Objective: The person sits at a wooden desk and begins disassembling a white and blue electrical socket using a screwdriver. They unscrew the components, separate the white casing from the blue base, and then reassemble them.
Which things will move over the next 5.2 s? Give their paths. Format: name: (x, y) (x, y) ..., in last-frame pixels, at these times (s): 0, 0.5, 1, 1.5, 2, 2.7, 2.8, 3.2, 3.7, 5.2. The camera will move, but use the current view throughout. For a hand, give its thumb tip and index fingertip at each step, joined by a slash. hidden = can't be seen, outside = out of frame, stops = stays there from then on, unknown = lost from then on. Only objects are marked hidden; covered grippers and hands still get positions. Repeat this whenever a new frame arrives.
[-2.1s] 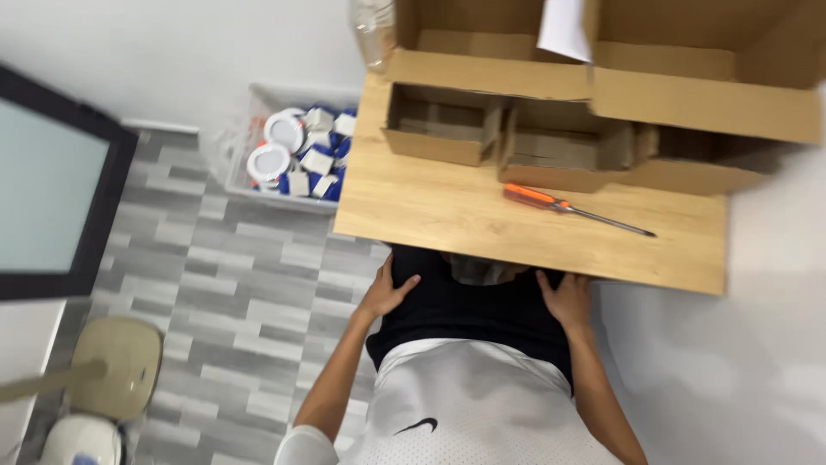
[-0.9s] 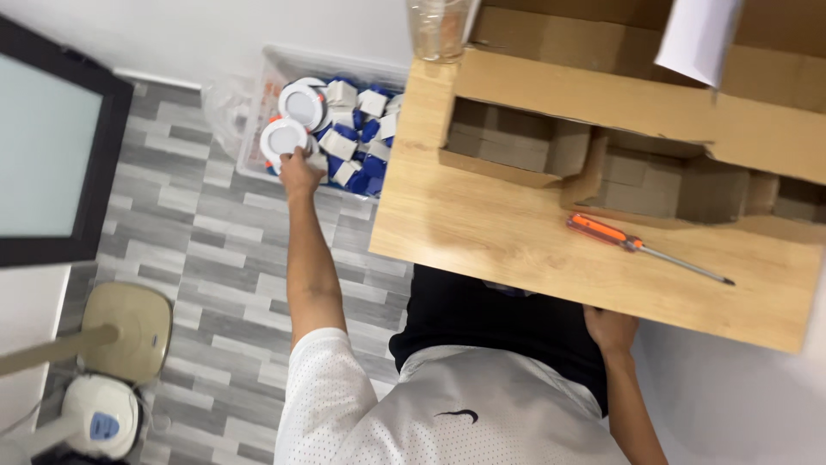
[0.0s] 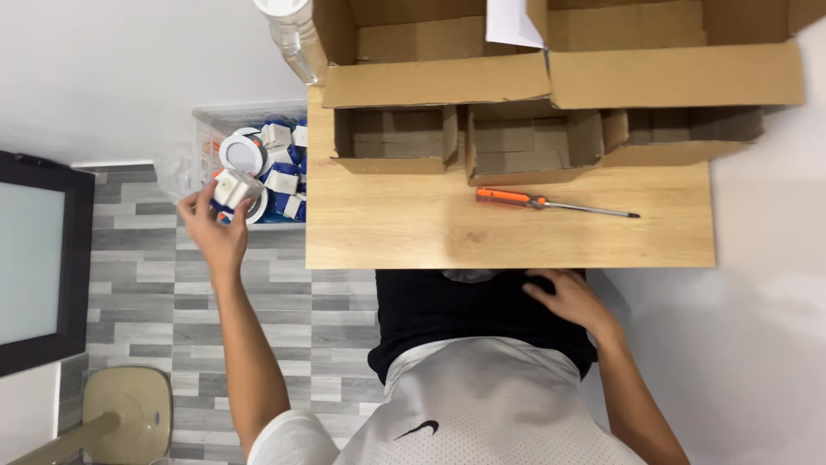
white and blue electrical socket: (234, 192) (457, 274) (514, 263) (516, 245) (513, 239) (514, 239) (517, 242) (520, 243) (521, 249) (519, 252)
small white threaded cap: (228, 185) (342, 209) (502, 244) (512, 239) (514, 238) (513, 238) (514, 237) (514, 238) hidden hidden
left hand: (249, 199)/(213, 182) (423, 255)/(408, 220) (501, 268)/(498, 230) (504, 263)/(507, 225) (519, 243)/(527, 230) (533, 247)/(512, 232) (538, 261)/(521, 234) (517, 248)/(529, 227) (514, 244)/(533, 235) (514, 247)/(538, 242)
right hand: (528, 287)/(528, 274) (551, 189)/(556, 170) (534, 175)/(536, 160) (509, 262)/(515, 221) (510, 259)/(518, 222) stops

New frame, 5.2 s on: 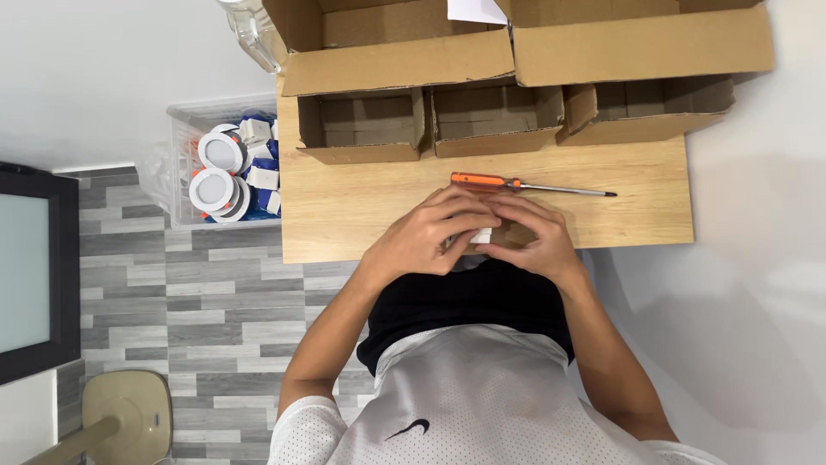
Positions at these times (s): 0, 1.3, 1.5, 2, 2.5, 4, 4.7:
white and blue electrical socket: (474, 234) (467, 225) (467, 224) (467, 224) (463, 236) (440, 210) (452, 207)
orange-handled screwdriver: (528, 186) (528, 186) (528, 186) (528, 186) (528, 187) (601, 220) (580, 226)
left hand: (480, 231)/(503, 224) (478, 169)/(481, 157) (473, 139)/(488, 129) (474, 131)/(476, 113) (474, 249)/(494, 255) (451, 233)/(446, 197) (469, 230)/(452, 193)
right hand: (477, 245)/(488, 211) (477, 246)/(484, 208) (477, 245)/(484, 207) (476, 245)/(483, 208) (506, 207)/(502, 186) (663, 225)/(664, 217) (635, 224)/(640, 221)

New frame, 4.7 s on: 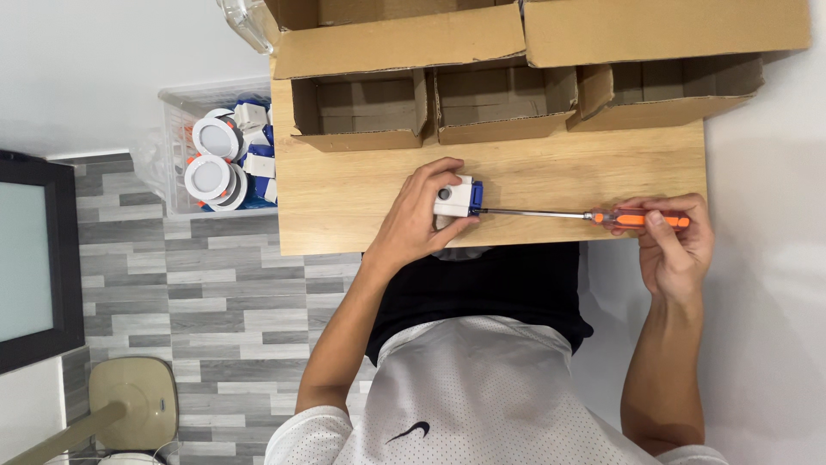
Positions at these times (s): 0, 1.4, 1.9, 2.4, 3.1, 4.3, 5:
orange-handled screwdriver: (591, 216) (581, 224) stops
right hand: (652, 214)/(657, 211) (628, 213)/(612, 234) (618, 243)/(622, 223) (621, 226)/(611, 225) (616, 230)/(609, 221) (616, 228)/(610, 224) (617, 234)/(618, 224)

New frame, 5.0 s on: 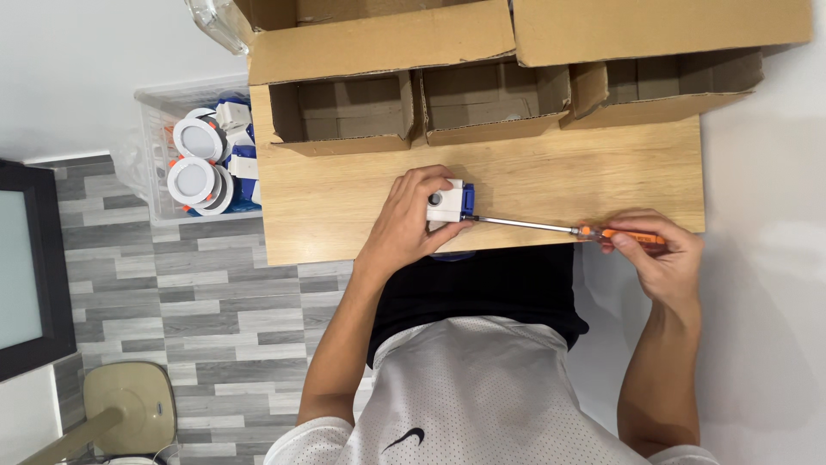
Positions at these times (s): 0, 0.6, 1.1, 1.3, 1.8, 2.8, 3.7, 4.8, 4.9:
orange-handled screwdriver: (576, 230) (577, 232) (576, 232) (578, 231) (578, 233) (579, 229) (582, 232) (594, 239) (597, 239)
small metal screw: hidden hidden hidden hidden hidden (469, 218) (473, 219) (351, 103) (341, 92)
left hand: (471, 224)/(451, 186) (472, 223)/(450, 186) (472, 224)/(450, 186) (471, 223)/(450, 185) (471, 223)/(449, 187) (471, 224)/(450, 186) (472, 223)/(449, 187) (365, 110)/(338, 109) (363, 97)/(332, 109)
right hand: (614, 236)/(614, 226) (613, 236)/(613, 228) (618, 228)/(610, 226) (611, 238)/(617, 227) (619, 234)/(615, 228) (609, 250)/(621, 225) (613, 250)/(626, 244) (632, 260)/(649, 256) (636, 259)/(651, 255)

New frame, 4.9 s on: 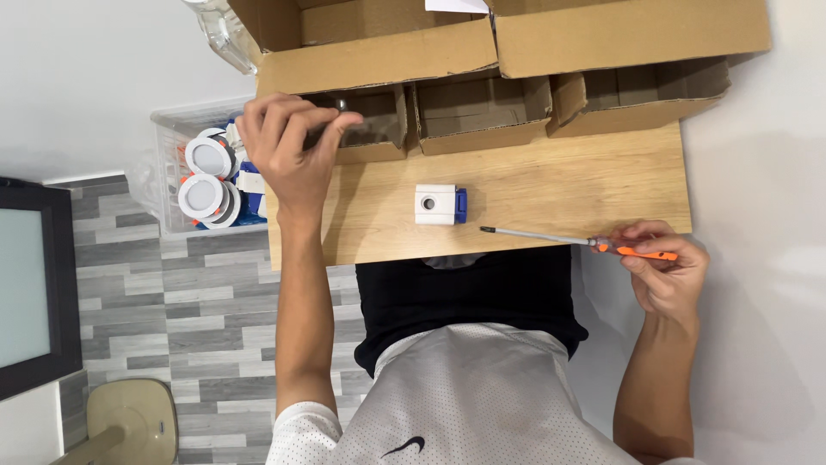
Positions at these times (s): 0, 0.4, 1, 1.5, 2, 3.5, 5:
orange-handled screwdriver: (587, 242) (596, 230) (587, 218) (582, 226) (575, 228) (568, 232) (568, 232)
left hand: (361, 109)/(333, 120) (456, 211)/(443, 181) (471, 229)/(459, 193) (469, 228)/(460, 200) (471, 230)/(463, 202) stops
right hand: (625, 260)/(639, 255) (647, 244)/(652, 232) (638, 235)/(644, 222) (640, 231)/(641, 224) (629, 230)/(630, 224) (606, 241)/(604, 231) (598, 248)/(606, 230)

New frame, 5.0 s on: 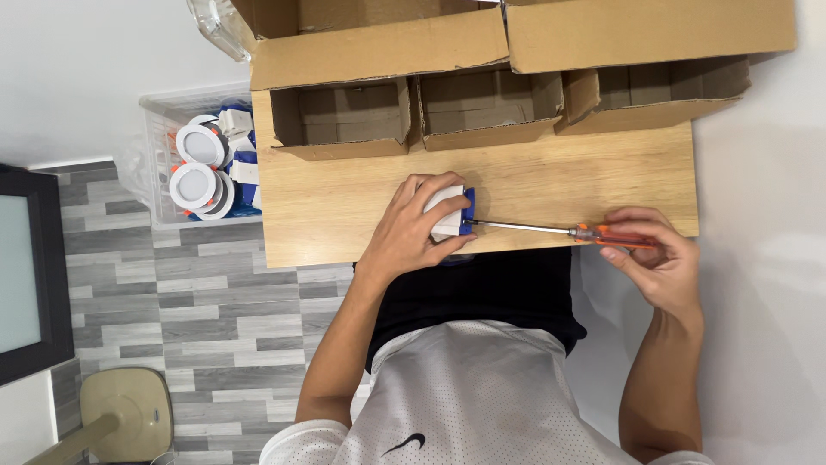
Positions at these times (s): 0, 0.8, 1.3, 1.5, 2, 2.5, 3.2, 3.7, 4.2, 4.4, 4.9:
left hand: (474, 235)/(467, 203) (475, 235)/(466, 203) (463, 229)/(467, 206) (458, 226)/(467, 206) (463, 226)/(467, 205) stops
right hand: (603, 250)/(612, 231) (604, 253)/(618, 235) (609, 249)/(614, 237) (602, 254)/(618, 243) (613, 245)/(615, 238) (624, 231)/(611, 234) (627, 229)/(611, 232) (611, 251)/(625, 238) (613, 243)/(619, 233) (615, 248)/(618, 227) (616, 250)/(623, 241)

